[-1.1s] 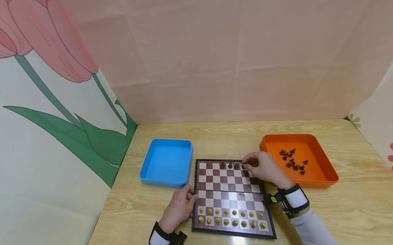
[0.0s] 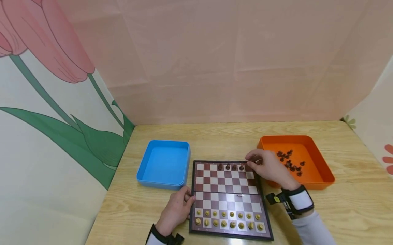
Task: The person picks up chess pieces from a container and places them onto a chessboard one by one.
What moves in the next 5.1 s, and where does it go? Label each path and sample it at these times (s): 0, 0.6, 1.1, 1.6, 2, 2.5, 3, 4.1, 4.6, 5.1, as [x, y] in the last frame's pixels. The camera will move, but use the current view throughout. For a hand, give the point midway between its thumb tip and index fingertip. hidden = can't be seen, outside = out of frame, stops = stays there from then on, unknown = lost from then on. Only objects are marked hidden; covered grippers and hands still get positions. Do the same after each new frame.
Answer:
dark chess piece: hidden hidden hidden hidden [286, 162] [286, 163] [286, 161] [268, 157] [256, 161] [252, 164]
right hand: [256, 161] [275, 155] [292, 161] [297, 164] [297, 165] [297, 165] [297, 164] [278, 157] [267, 161] [260, 164]

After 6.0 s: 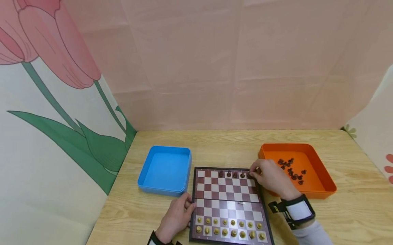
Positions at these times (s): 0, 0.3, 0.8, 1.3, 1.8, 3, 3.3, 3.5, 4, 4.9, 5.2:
dark chess piece: [291, 161] [291, 161] [291, 161] [291, 161] [291, 161] [290, 160] [291, 160] [290, 160] [291, 159] [286, 154] [277, 154]
right hand: [260, 173] [259, 174] [259, 175] [259, 174] [266, 169] [300, 162] [301, 163] [301, 163] [300, 161] [297, 154] [288, 154]

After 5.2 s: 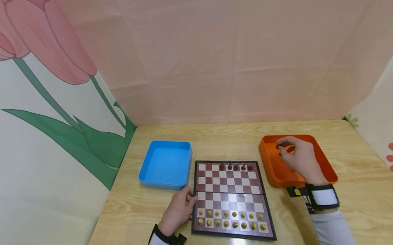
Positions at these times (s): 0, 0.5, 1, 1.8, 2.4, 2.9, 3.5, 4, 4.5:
dark chess piece: [278, 146] [253, 145] [230, 153] [216, 166] stops
right hand: [289, 146] [263, 143] [239, 151] [223, 165] [223, 167] [223, 167] [236, 157] [267, 152] [291, 150]

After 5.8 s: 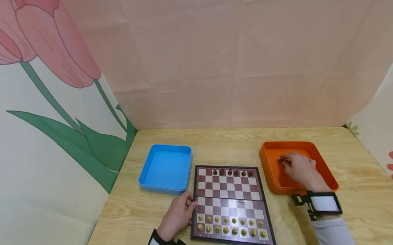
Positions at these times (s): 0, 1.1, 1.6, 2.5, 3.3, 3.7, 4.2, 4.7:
dark chess piece: [282, 160] [284, 157] [281, 157] [263, 153] [222, 157] [211, 165] [209, 171] [209, 171]
right hand: [291, 161] [294, 156] [292, 155] [274, 153] [231, 159] [221, 165] [218, 171] [218, 171]

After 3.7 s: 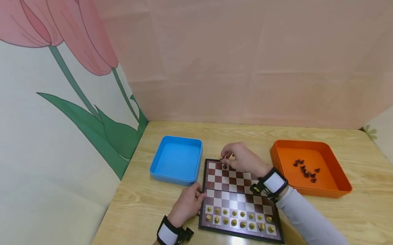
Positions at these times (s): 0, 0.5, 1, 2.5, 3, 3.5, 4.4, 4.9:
right hand: [231, 160] [228, 166] [227, 166] [234, 162] [259, 153] [277, 155] [311, 166] [318, 172]

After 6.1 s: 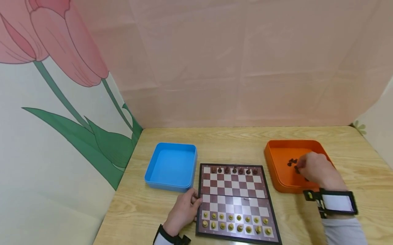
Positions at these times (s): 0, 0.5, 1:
dark chess piece: [298, 168] [279, 161] [253, 156]
right hand: [309, 168] [289, 161] [264, 156]

